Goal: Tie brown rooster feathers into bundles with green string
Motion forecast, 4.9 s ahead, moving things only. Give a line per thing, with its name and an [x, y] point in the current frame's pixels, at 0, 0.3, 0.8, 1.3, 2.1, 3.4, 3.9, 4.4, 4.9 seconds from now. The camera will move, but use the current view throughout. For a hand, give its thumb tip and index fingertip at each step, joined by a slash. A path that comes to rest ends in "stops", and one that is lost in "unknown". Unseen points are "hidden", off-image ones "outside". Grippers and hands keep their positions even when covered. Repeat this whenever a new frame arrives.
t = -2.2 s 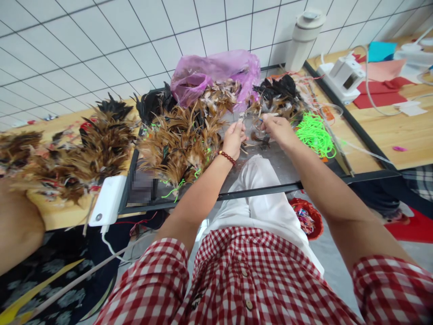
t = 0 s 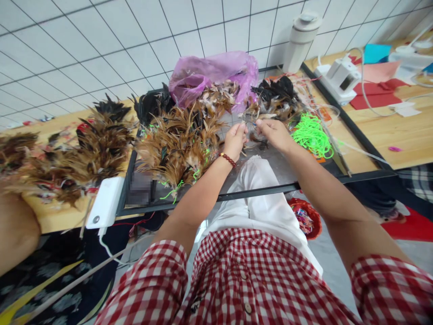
blue-handled thread snips: [256, 125] [259, 122] [317, 96] [317, 107] [317, 122] stops
small bunch of brown feathers: [243, 135] [244, 135] [243, 133] [244, 134] [247, 138] [243, 136] [247, 140] [257, 142] [251, 142]
left hand: [247, 117]/[245, 132] [247, 117]/[245, 131] [247, 114]/[244, 131] [248, 117]/[246, 132] [256, 121]/[251, 133] [246, 116]/[246, 126] [256, 119]/[252, 131] [262, 122]/[262, 131] [260, 124]/[256, 132]
right hand: [255, 119]/[259, 135] [259, 114]/[261, 132] [314, 92]/[310, 101] [280, 116]/[276, 111] [250, 124]/[254, 126] [249, 123]/[253, 128] [254, 117]/[256, 118] [256, 119]/[257, 126] [251, 120]/[254, 128]

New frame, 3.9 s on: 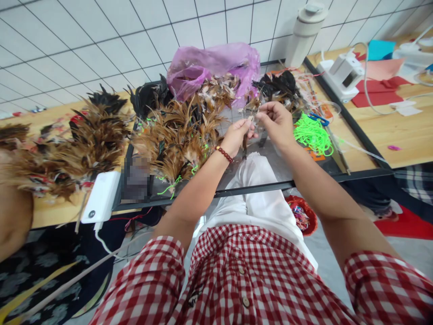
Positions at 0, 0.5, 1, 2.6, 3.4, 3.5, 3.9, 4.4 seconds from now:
small bunch of brown feathers: [246, 135] [257, 138] [250, 138] [238, 128] [268, 148] [268, 149] [262, 146] [243, 137]
left hand: [256, 114]/[252, 127] [262, 117]/[262, 127] [260, 120]/[256, 128] [237, 112]/[239, 120] [273, 147]/[268, 156] [272, 149]/[268, 156] [273, 141]/[265, 149] [239, 115]/[239, 125]
right hand: [255, 112]/[256, 113] [257, 114]/[258, 121] [252, 115]/[254, 123] [243, 118]/[247, 119] [221, 112]/[231, 111] unknown

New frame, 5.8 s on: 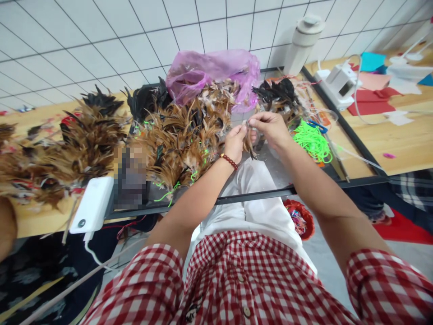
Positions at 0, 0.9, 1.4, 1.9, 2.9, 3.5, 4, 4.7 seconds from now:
left hand: [248, 122]/[249, 128] [255, 122]/[252, 133] [241, 117]/[242, 128] [239, 115]/[243, 125] [240, 117]/[242, 129] [241, 117]/[243, 129] [238, 115]/[244, 126] [244, 118]/[243, 130]
right hand: [248, 121]/[251, 123] [246, 120]/[251, 127] [263, 112]/[262, 114] [264, 119]/[259, 121] unknown

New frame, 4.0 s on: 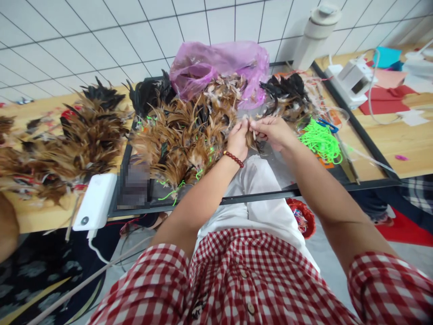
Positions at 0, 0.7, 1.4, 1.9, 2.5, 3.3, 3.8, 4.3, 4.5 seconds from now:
blue-handled thread snips: [327, 125] [327, 125] [328, 125] [341, 114] [328, 114] [272, 129] [271, 130] [280, 146] [277, 146]
left hand: [246, 112]/[251, 123] [252, 115]/[251, 128] [256, 115]/[253, 128] [255, 116]/[253, 128] [256, 115]/[253, 127] [257, 116]/[255, 127] [257, 119]/[257, 129] [256, 116]/[256, 127] [257, 115]/[256, 127]
right hand: [244, 123]/[253, 130] [248, 117]/[256, 121] [327, 123]/[333, 123] [341, 116]/[343, 111] [338, 120]/[339, 117] [266, 129]/[264, 127] [267, 128]/[264, 130] [277, 147]/[272, 142] [275, 145]/[273, 142]

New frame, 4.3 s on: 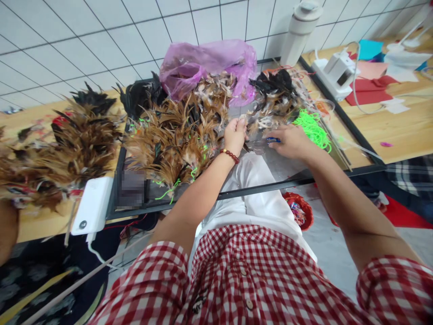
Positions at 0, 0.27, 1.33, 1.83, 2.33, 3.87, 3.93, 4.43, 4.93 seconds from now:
blue-handled thread snips: [271, 140] [268, 140] [257, 123] [271, 146] [280, 151] stops
small bunch of brown feathers: [245, 135] [244, 134] hidden [246, 132] [248, 128] [247, 139] [246, 140] [248, 130] [255, 135]
right hand: [269, 142]/[264, 137] [266, 140]/[265, 137] [256, 125]/[253, 123] [263, 146]/[262, 144] [250, 117]/[250, 121] [268, 106]/[264, 103] [271, 105]/[267, 104] [252, 123]/[249, 114] [260, 117]/[261, 121]

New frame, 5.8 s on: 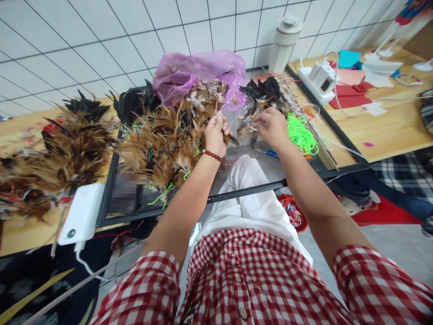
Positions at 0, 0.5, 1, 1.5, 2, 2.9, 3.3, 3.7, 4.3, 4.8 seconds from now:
small bunch of brown feathers: [227, 133] [232, 136] [240, 136] [242, 134] [242, 135] [231, 135] [236, 131] [234, 133] [229, 132] [237, 135]
left hand: [223, 106]/[226, 119] [231, 111]/[233, 122] [243, 117]/[244, 125] [247, 119]/[245, 130] [243, 116]/[242, 129] [228, 113]/[230, 125] [238, 117]/[238, 126] [233, 114]/[235, 121] [224, 114]/[228, 118] [237, 114]/[240, 124]
right hand: [253, 122]/[252, 122] [249, 120]/[254, 119] [240, 124]/[253, 122] [242, 125]/[243, 117] [251, 106]/[252, 114] [246, 113]/[252, 116] [237, 118]/[243, 120] [227, 116]/[236, 121] [225, 117]/[225, 120] [233, 116]/[239, 122]

